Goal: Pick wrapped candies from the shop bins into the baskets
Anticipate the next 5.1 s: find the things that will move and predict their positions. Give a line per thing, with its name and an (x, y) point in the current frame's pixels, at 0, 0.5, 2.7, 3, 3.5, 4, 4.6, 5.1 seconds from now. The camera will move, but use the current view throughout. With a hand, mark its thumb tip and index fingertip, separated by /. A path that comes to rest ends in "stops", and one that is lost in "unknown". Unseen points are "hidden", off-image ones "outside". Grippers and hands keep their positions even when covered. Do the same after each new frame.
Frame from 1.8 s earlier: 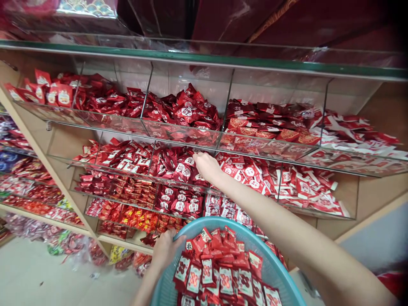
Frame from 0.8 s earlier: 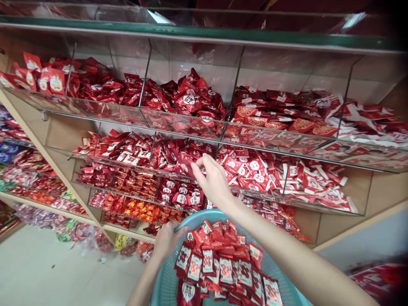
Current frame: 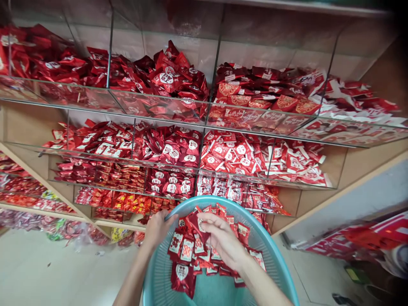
teal plastic basket: (218, 262) (218, 267) (219, 258) (221, 263) (219, 257) (214, 253) (214, 253) (217, 247)
dark red candy with white heart: (198, 224) (200, 230) hidden (184, 283) hidden hidden hidden hidden
right hand: (203, 222)/(199, 216) (201, 232)/(201, 229) (191, 302)/(193, 287) (182, 297)/(186, 282) (191, 282)/(194, 276) (210, 169)/(186, 172) (193, 202)/(195, 171) (177, 145)/(161, 134)

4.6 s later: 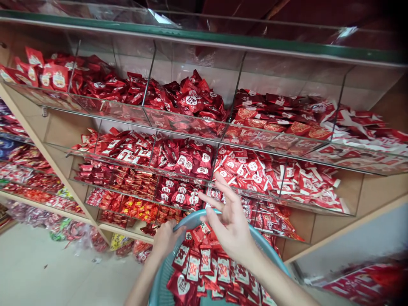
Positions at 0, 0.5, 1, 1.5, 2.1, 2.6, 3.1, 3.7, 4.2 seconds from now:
teal plastic basket: (222, 272) (225, 266) (225, 266) (226, 269) (226, 274) (228, 283) (227, 287) (226, 275) (225, 269)
dark red candy with white heart: hidden hidden hidden (184, 164) (186, 161) (196, 167) (205, 295) (211, 300) hidden
right hand: (212, 213)/(214, 183) (194, 157)/(180, 146) (188, 165)/(178, 165) (185, 175)/(179, 171) (194, 166)/(188, 168) (197, 171)/(189, 169) (217, 301)/(213, 305) (204, 216)/(198, 219) (202, 166)/(199, 170)

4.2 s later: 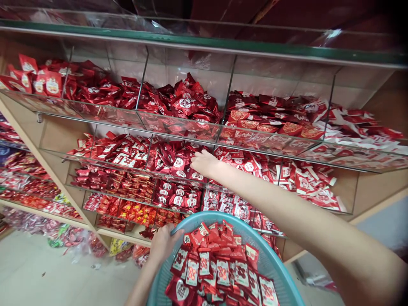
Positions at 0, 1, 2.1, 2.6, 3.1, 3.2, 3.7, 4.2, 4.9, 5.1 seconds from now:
teal plastic basket: (223, 272) (228, 298) (226, 290) (223, 275) (220, 270) (224, 272) (222, 270) (228, 293) (229, 297) (229, 297)
dark red candy with white heart: (195, 162) (214, 293) (206, 305) (209, 299) hidden hidden hidden hidden hidden hidden
dark red candy with white heart: hidden hidden hidden hidden hidden (195, 176) (192, 173) (193, 172) outside (200, 302)
right hand: (198, 168)/(196, 172) (217, 284)/(216, 291) outside unknown

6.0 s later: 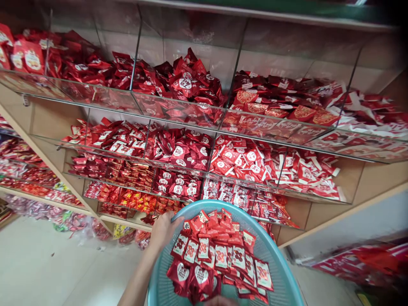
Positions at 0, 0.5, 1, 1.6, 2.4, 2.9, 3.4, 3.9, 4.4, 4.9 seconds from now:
teal plastic basket: (224, 263) (222, 254) (222, 253) (221, 264) (225, 270) (226, 268) (223, 261) (220, 254) (219, 253) (223, 263)
dark red candy with white heart: (178, 152) (178, 153) (178, 155) (192, 210) (190, 273) (180, 270) stops
dark red candy with white heart: hidden hidden hidden hidden hidden hidden hidden (177, 150) (178, 153) (187, 212)
left hand: (181, 216)/(174, 226) (180, 217)/(173, 225) (179, 217)/(173, 225) (180, 217)/(175, 224) (181, 217)/(174, 226) (181, 217)/(174, 226) (180, 218)/(174, 226) (179, 218)/(174, 226) (179, 218)/(174, 226) (178, 215)/(181, 212)

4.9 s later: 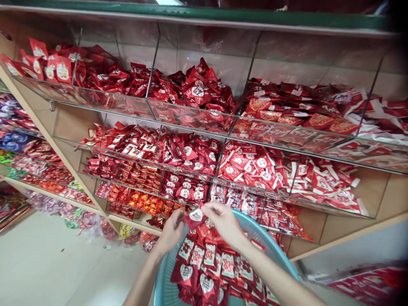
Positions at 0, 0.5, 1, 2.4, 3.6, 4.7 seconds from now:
teal plastic basket: (228, 269) (228, 269) (228, 269) (233, 282) (229, 269) (229, 273)
dark red candy with white heart: (196, 217) (196, 228) (199, 233) (214, 289) (207, 290) (207, 290)
left hand: (185, 219)/(188, 216) (189, 222)/(189, 233) (190, 227)/(193, 233) (192, 225)/(195, 226) stops
right hand: (202, 205)/(200, 212) (205, 221)/(200, 223) (207, 223)/(205, 226) (224, 280)/(228, 294) (215, 205)/(209, 204) (197, 190)/(192, 181)

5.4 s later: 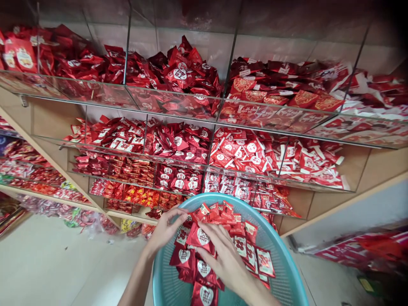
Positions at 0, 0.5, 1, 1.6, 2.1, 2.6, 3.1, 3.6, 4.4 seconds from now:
teal plastic basket: (228, 259) (228, 258) (225, 251) (223, 251) (222, 251) (221, 249) (226, 257) (227, 260) (222, 250)
dark red candy with white heart: (201, 237) (199, 273) hidden hidden hidden hidden hidden hidden hidden
dark red candy with white heart: hidden hidden hidden hidden (190, 143) (196, 181) (200, 237) (188, 283) (184, 278)
right hand: (202, 249)/(197, 224) outside/(185, 272) (190, 273)/(187, 256) (192, 155)/(191, 151) (192, 150)/(190, 144) (197, 175)/(194, 165) (204, 238)/(199, 225) (194, 288)/(187, 276) (188, 178)/(191, 177)

